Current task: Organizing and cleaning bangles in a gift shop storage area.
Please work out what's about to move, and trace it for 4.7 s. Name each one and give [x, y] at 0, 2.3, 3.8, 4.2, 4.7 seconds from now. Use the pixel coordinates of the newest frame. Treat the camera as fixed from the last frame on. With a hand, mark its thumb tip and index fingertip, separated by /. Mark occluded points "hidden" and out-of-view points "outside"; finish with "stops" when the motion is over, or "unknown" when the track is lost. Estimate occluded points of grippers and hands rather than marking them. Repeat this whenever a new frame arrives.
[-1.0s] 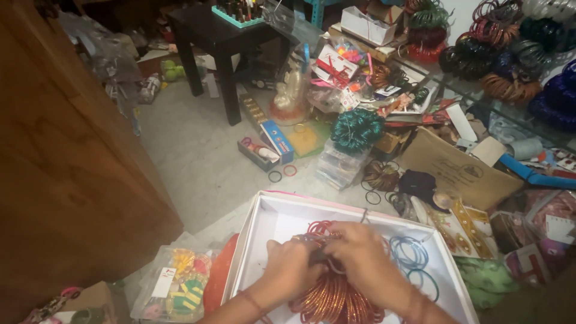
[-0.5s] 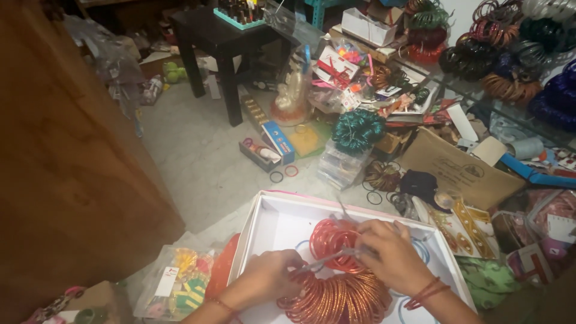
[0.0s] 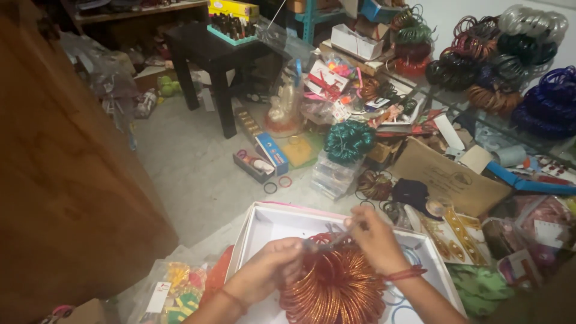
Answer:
large tied bundle of red-gold bangles: [333, 286] hidden [321, 245] [321, 245] [351, 248]
dark navy cloth: [411, 195] [416, 229] [367, 226] [406, 231] [403, 223]
left hand: [299, 247]/[312, 252] [329, 227]/[324, 210] [308, 218]/[287, 223] [337, 212]/[328, 212] [333, 247]/[332, 244]
right hand: [350, 223]/[351, 216] [408, 256]/[407, 237] [350, 244]/[351, 227] [371, 235]/[380, 223] [405, 219]/[411, 198]

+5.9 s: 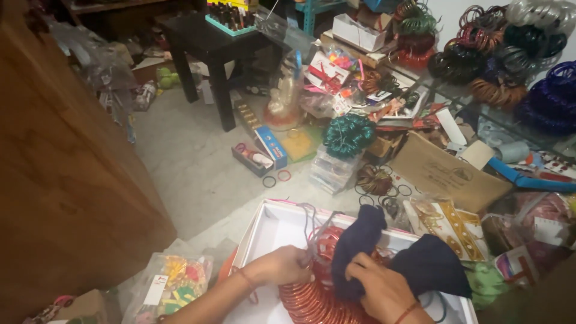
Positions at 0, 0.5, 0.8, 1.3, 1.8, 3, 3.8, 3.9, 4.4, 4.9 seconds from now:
large tied bundle of red-gold bangles: [324, 288] [338, 286] [340, 298] [363, 284] stops
dark navy cloth: [400, 259] [419, 268] [410, 259] [414, 275] [412, 263] [414, 270] [414, 267] [411, 262] [415, 266] [421, 268]
small stack of red-gold bangles: hidden [281, 284] [314, 226] [329, 235] [353, 264] [346, 275] [357, 261] [353, 261] [356, 256] [351, 255]
left hand: [311, 280]/[307, 270] [284, 290]/[291, 283] [309, 233]/[321, 223] [338, 249]/[341, 242] [355, 285]/[359, 280] [352, 296]/[357, 287] [356, 295]/[368, 281] [356, 294]/[369, 278] [353, 284]/[363, 272] [361, 279]/[368, 269]
right hand: [365, 295]/[348, 275] [417, 304]/[397, 283] [332, 264]/[327, 250] [393, 279]/[378, 251] [357, 231]/[354, 233] [356, 239]/[353, 246] [392, 224]/[389, 227] [392, 225]/[389, 228] [381, 229]/[381, 221] [354, 238]/[350, 229]

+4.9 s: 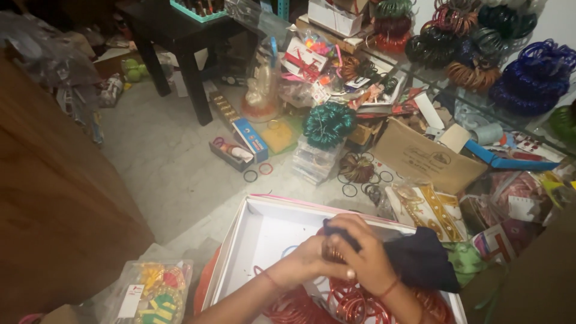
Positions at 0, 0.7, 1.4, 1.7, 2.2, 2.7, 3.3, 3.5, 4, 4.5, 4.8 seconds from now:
dark navy cloth: [405, 258] [399, 272] [394, 264] [392, 266] [391, 265] [390, 264] [387, 269] [387, 271] [386, 267] [394, 266] [398, 265]
small stack of red-gold bangles: [336, 252] [356, 256] [258, 229] [261, 236] [260, 234] [257, 228] stops
small stack of red-gold bangles: hidden hidden hidden hidden hidden hidden [336, 315] [325, 273] [314, 269] [314, 278] [321, 277]
left hand: [347, 275]/[353, 264] [358, 287]/[367, 270] [252, 250]/[255, 244] [258, 245]/[259, 239] [259, 255]/[254, 245] [265, 302]/[275, 279] outside/[339, 321] [323, 290]/[328, 283] [319, 299]/[323, 277] [319, 297]/[327, 287] [333, 300]/[338, 280]
right hand: [338, 233]/[333, 223] [355, 244]/[344, 240] [407, 219]/[394, 220] [401, 221]/[389, 220] [399, 221]/[387, 219] [398, 222]/[386, 221] [384, 226]/[375, 229] [383, 230]/[374, 231] [385, 229]/[377, 225] [323, 280]/[322, 257] [331, 259]/[328, 242]

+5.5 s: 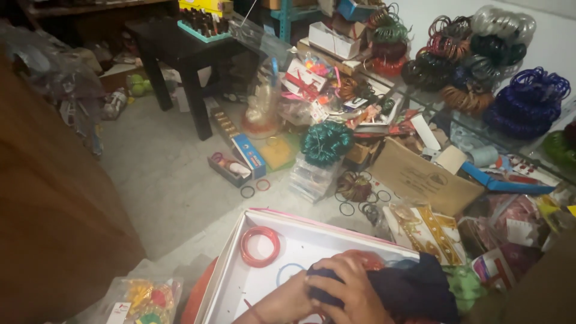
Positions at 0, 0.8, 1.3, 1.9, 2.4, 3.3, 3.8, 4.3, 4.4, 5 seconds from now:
dark navy cloth: [403, 290] [444, 240] [405, 277] [416, 286] [448, 258] [410, 287] [405, 288] [410, 289] stops
small stack of red-gold bangles: [323, 281] [319, 265] [325, 269] [300, 246] [308, 253] [338, 288] [335, 284] [344, 283] [349, 288] [338, 296]
left hand: [329, 309]/[339, 295] [325, 281]/[332, 275] [322, 287]/[330, 285] [301, 259]/[305, 257] [314, 274]/[317, 264] outside/[341, 321] [328, 315]/[332, 316] [329, 299]/[332, 304] [337, 314]/[337, 316] outside/[360, 272]
right hand: [323, 297]/[319, 271] [410, 237]/[429, 220] [364, 253]/[361, 245] [373, 266]/[392, 259] [438, 247]/[462, 247] [348, 259]/[347, 257] [337, 271]/[334, 256] [330, 292]/[330, 254] [329, 287]/[331, 263] [331, 302]/[329, 276]

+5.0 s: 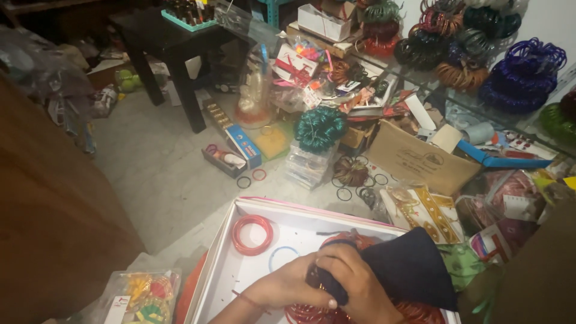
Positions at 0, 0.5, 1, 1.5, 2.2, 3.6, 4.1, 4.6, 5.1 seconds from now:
large tied bundle of red-gold bangles: [342, 310] [342, 310] [342, 310] [342, 310] [372, 296] [337, 303] stops
dark navy cloth: [403, 270] [402, 271] [391, 265] [439, 255] [410, 260] [406, 263] stops
small stack of red-gold bangles: [320, 277] [318, 279] [260, 281] [244, 280] stops
small stack of red-gold bangles: hidden hidden hidden hidden [325, 242] [320, 223] [332, 267] [345, 275] hidden
left hand: [332, 307]/[353, 255] [325, 309]/[329, 260] [269, 287]/[268, 270] [277, 298]/[285, 283] [326, 250]/[328, 247] [333, 236]/[336, 222] [345, 283]/[347, 276] [347, 294]/[348, 289] [331, 253]/[335, 228]
right hand: [326, 286]/[322, 261] [328, 278]/[336, 249] [381, 226]/[387, 219] [464, 213]/[495, 213] [422, 218]/[426, 216] [363, 228]/[389, 221] [339, 250]/[342, 236] [363, 228]/[360, 225] [343, 237]/[357, 223]

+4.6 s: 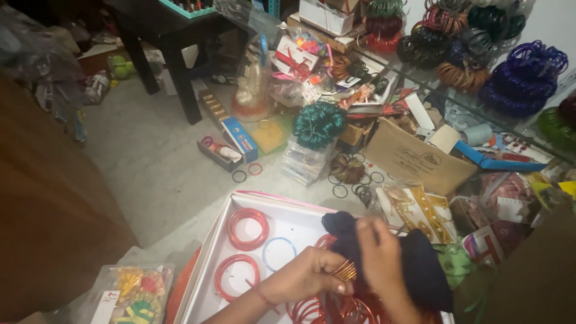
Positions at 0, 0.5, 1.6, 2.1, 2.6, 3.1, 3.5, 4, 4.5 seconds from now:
dark navy cloth: [398, 263] [401, 264] [389, 272] [389, 274] [383, 261] [396, 272] [400, 270] [397, 269] [409, 254]
small stack of red-gold bangles: [343, 273] hidden [325, 261] [320, 257] [324, 263] [330, 273] [335, 270] [346, 266] [323, 245]
left hand: [345, 292]/[346, 286] [330, 250]/[335, 226] [335, 254]/[341, 238] [327, 247]/[329, 242] [338, 269]/[340, 264] [341, 268]/[354, 273] [341, 279]/[353, 277] [356, 295]/[348, 247] [322, 258]/[342, 232]
right hand: [363, 226]/[360, 223] [342, 235]/[356, 221] [339, 268]/[339, 247] [330, 272]/[333, 242] [375, 246]/[380, 219] [356, 264]/[345, 238] [361, 272]/[348, 252] [352, 254]/[361, 237] [402, 244]/[424, 226]

